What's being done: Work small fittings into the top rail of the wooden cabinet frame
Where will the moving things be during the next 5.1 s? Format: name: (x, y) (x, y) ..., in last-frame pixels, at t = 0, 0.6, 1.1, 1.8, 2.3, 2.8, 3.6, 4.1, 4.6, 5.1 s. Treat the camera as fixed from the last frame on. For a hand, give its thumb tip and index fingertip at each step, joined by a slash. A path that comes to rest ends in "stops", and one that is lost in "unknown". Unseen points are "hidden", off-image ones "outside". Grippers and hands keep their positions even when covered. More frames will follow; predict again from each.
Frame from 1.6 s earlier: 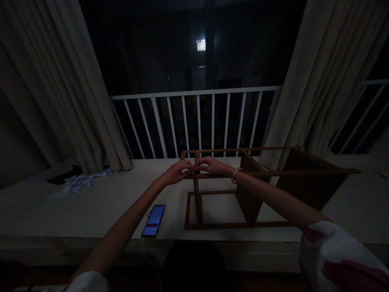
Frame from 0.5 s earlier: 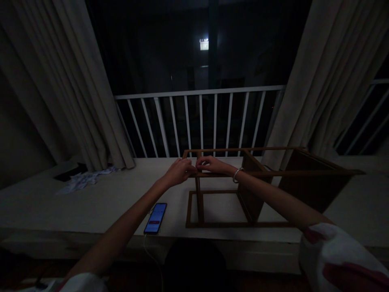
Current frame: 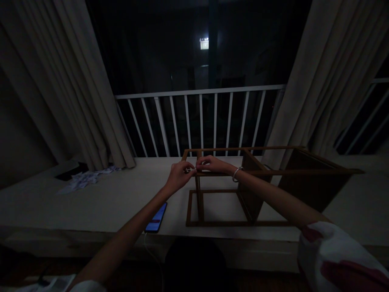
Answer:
small metal hex key: (194, 170) (196, 169) (196, 169) (195, 170) (196, 170) (198, 172) (200, 172) (203, 171) (199, 168) (199, 167)

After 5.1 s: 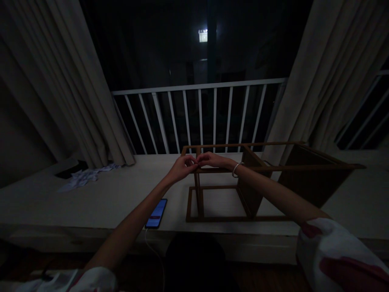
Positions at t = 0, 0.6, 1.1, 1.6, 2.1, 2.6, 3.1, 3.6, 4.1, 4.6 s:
left hand: (199, 166)/(198, 164) (195, 166)/(198, 165) (196, 166)/(198, 160) (196, 166)/(198, 160) (196, 166)/(194, 163) (197, 167)/(193, 167) (196, 165)/(192, 168) (197, 164)/(193, 165) (196, 164)/(192, 166) (187, 165)/(188, 164)

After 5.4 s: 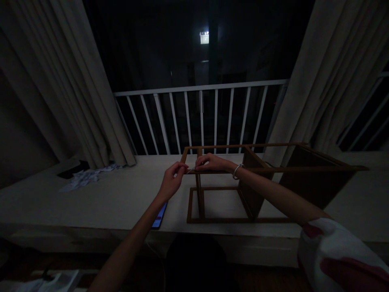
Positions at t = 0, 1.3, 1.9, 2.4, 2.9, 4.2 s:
small metal hex key: (191, 170) (199, 170) (201, 170) (198, 167) (199, 165) (195, 164)
left hand: (185, 168)/(189, 168) (197, 169)/(199, 167) (198, 167)/(199, 167) (198, 167)/(198, 169) stops
right hand: (200, 171)/(197, 171) (200, 170)/(197, 170) (200, 165)/(198, 166) (201, 170)/(204, 168) (201, 167)/(201, 165) (199, 165)/(195, 163)

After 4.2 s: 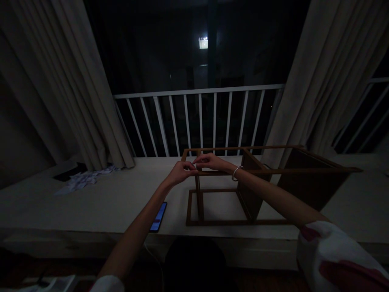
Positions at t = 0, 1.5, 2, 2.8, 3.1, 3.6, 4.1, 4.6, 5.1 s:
small metal hex key: (194, 165) (191, 167) (192, 168) (193, 170) (192, 170) (195, 170) (196, 172) (198, 172) (199, 174)
left hand: (198, 172)/(196, 173) (190, 178)/(197, 172) (189, 169)/(191, 167) (190, 173)/(193, 171) (193, 173)/(195, 169) (193, 170)/(198, 168) (195, 170)/(199, 169) stops

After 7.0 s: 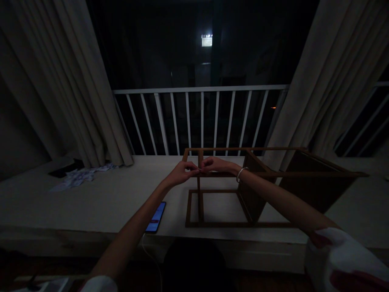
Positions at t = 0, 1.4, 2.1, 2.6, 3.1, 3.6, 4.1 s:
small metal hex key: (200, 169) (199, 165) (196, 166) (196, 166) (196, 166) (195, 167) (190, 169)
left hand: (199, 172)/(199, 173) (201, 173)/(198, 174) (200, 172)/(198, 174) (201, 171)/(197, 173) (201, 173)/(198, 173) (199, 173)/(199, 172) (187, 170)/(187, 171)
right hand: (204, 172)/(205, 173) (202, 167)/(201, 166) (202, 173)/(199, 171) (202, 172)/(200, 172) (200, 166)/(202, 170) (194, 169)/(198, 171) (195, 169)/(199, 171)

